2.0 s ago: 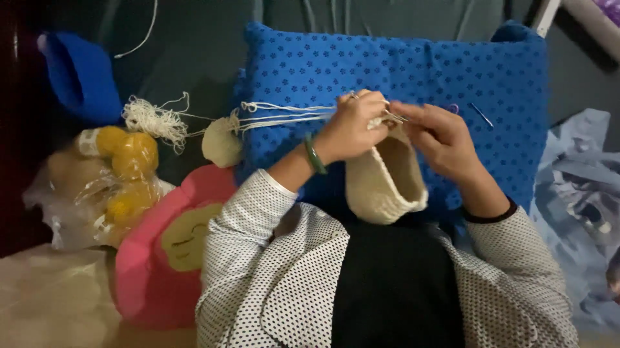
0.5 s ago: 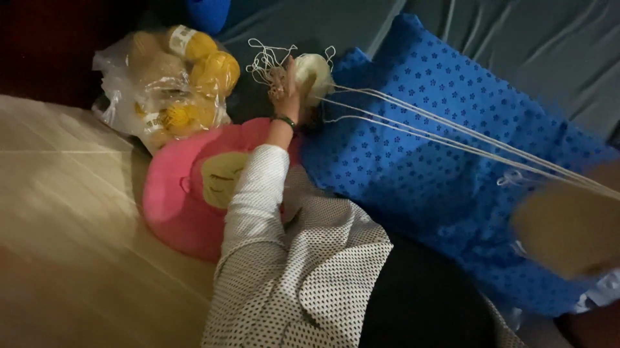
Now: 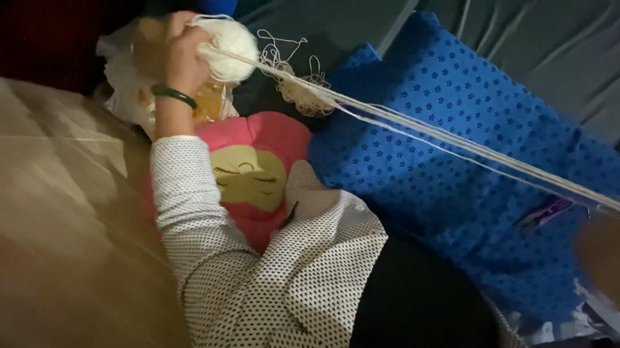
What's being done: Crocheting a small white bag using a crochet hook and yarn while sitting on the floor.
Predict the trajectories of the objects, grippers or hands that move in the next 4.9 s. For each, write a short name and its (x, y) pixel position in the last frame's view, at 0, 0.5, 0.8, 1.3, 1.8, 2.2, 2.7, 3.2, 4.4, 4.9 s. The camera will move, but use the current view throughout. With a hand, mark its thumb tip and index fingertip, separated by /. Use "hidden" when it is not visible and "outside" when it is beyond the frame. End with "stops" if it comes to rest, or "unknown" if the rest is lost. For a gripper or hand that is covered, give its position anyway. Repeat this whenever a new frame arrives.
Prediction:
cream crocheted bag: hidden hidden (547, 181) (546, 201) (540, 201) (531, 199) (537, 194) (535, 195) stops
pink-handled crochet hook: hidden hidden hidden (590, 194) (595, 190) (584, 179) outside (615, 180) (602, 175) (589, 172)
white yarn ball: (229, 50) (273, 107) stops
white yarn strands: (426, 133) (404, 138) (385, 142) (411, 155) (546, 173) (563, 161) (465, 150) (389, 126) (547, 160) (533, 158)
left hand: (203, 38)/(205, 20) (336, 88)/(345, 74) (550, 211)/(573, 172) (568, 172)/(547, 173) (556, 181)/(559, 174) (528, 164)/(547, 159) (364, 129)/(371, 129) (252, 70)/(256, 66) (520, 159)/(527, 156) (541, 121)/(550, 137)

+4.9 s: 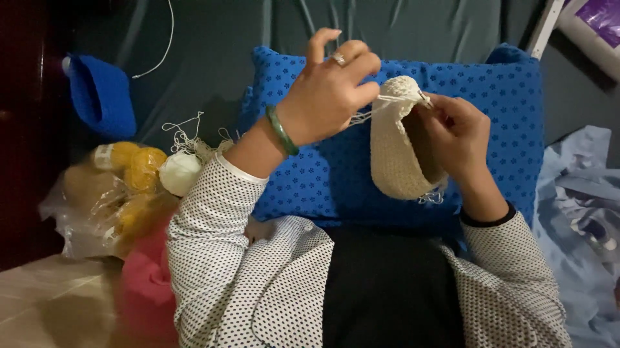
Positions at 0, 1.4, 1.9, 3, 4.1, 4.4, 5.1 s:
pink-handled crochet hook: (426, 101) (417, 100) (415, 102) (409, 106) (421, 104) stops
white yarn strands: (368, 112) (361, 117) (356, 124) (300, 134) stops
left hand: (357, 84)/(366, 93) (345, 154)/(343, 115) (354, 138)/(337, 102) (389, 124)/(386, 128) (391, 140)/(389, 137) (390, 143)/(389, 139) (393, 129)/(394, 140)
right hand: (422, 109)/(424, 95) (406, 134)/(412, 127) (405, 133)/(414, 131) (402, 136)/(398, 128) (401, 136)/(400, 134) (400, 140)/(400, 137) (401, 143)/(399, 137)

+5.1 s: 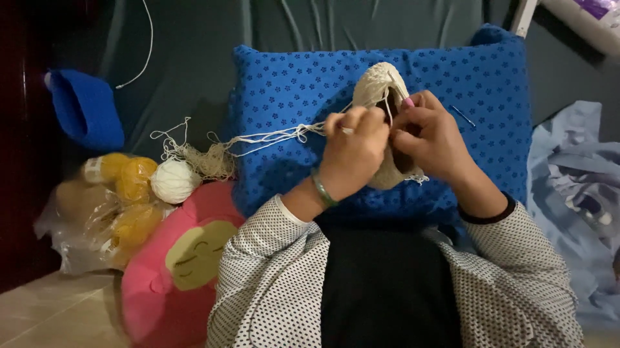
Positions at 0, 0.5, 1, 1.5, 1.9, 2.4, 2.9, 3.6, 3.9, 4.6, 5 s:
cream crocheted bag: (387, 128) (389, 130) (391, 130) (398, 123) stops
pink-handled crochet hook: (408, 101) (407, 103) (419, 104) (445, 100) (438, 94) stops
metal sewing needle: (463, 116) (463, 116) hidden hidden hidden (455, 113) (439, 121) (410, 137) stops
white yarn strands: (289, 133) (286, 134) (290, 134) (317, 129) (317, 135) (314, 133) stops
left hand: (383, 125)/(385, 136) (383, 129)/(376, 133) (370, 133)/(373, 137) (379, 129)/(384, 131) (394, 142)/(397, 142) (392, 137)/(397, 139) (393, 135)/(400, 133) (393, 136)/(405, 129) stops
right hand: (393, 136)/(392, 130) (394, 135)/(392, 135) (416, 122)/(417, 122) (434, 108)/(460, 89) (427, 108)/(462, 74) (442, 125)/(463, 112) (456, 123)/(452, 133) (404, 149)/(404, 134) stops

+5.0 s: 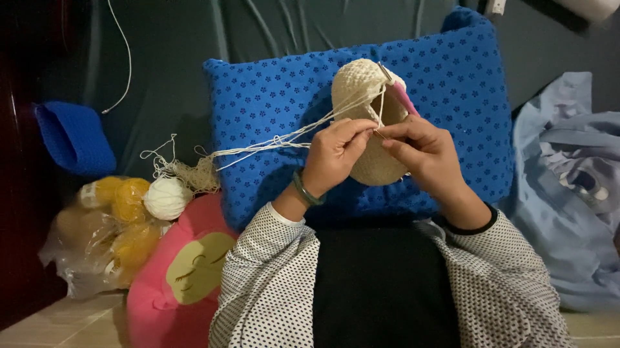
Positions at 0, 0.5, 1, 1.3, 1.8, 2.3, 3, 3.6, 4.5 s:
left hand: (367, 133)/(378, 127) (365, 132)/(378, 127) (366, 134)/(380, 127) (368, 134)/(381, 125) (367, 136)/(380, 129) (360, 119)/(368, 114) (369, 124)/(374, 112) (366, 133)/(368, 131) (365, 131)/(361, 140)
right hand: (384, 145)/(379, 133) (384, 145)/(377, 134) (386, 147)/(379, 137) (388, 146)/(379, 137) (390, 150)/(382, 141) (385, 137)/(382, 128) (371, 137)/(370, 132) (366, 147)/(368, 137) (387, 132)/(386, 132)

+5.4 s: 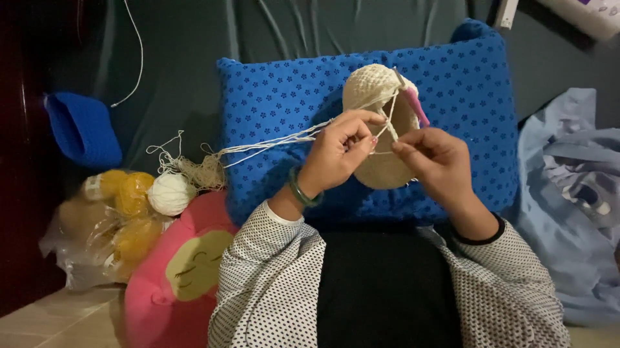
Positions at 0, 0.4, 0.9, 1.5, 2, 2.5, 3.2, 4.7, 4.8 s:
left hand: (376, 140)/(372, 148) (380, 148)/(377, 152) (381, 150)/(370, 157) (377, 134)/(369, 130) (375, 133)/(377, 135) (372, 139)/(370, 144) (373, 150)/(370, 153) (369, 130)/(370, 133) (371, 131)/(371, 134)
right hand: (397, 149)/(396, 145) (404, 138)/(393, 139) (394, 114)/(393, 118) (395, 115)/(394, 121) (378, 138)/(383, 131) (396, 134)/(394, 132) (410, 122)/(409, 122) (392, 132)/(389, 136) (393, 131)/(392, 135)

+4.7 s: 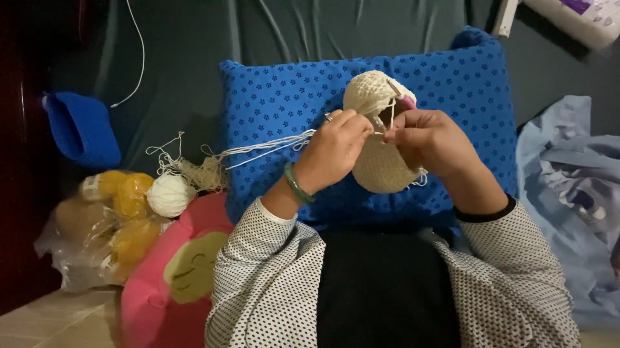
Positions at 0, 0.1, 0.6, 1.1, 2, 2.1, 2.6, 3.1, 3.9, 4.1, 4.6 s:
left hand: (370, 132)/(371, 135) (372, 134)/(372, 136) (375, 134)/(378, 134) (372, 132)/(375, 128) (378, 142)/(379, 141) (378, 143)/(379, 143) (379, 144)/(381, 146) (379, 145)/(380, 147) (379, 139)/(384, 141) stops
right hand: (392, 135)/(390, 139) (394, 134)/(392, 137) (398, 124)/(392, 133) (391, 142)/(387, 147) (402, 143)/(393, 136) (404, 141)/(396, 135) (397, 153)/(392, 144) (393, 142)/(394, 144) (403, 146)/(401, 142) (391, 152)/(390, 141) (394, 152)/(390, 138)

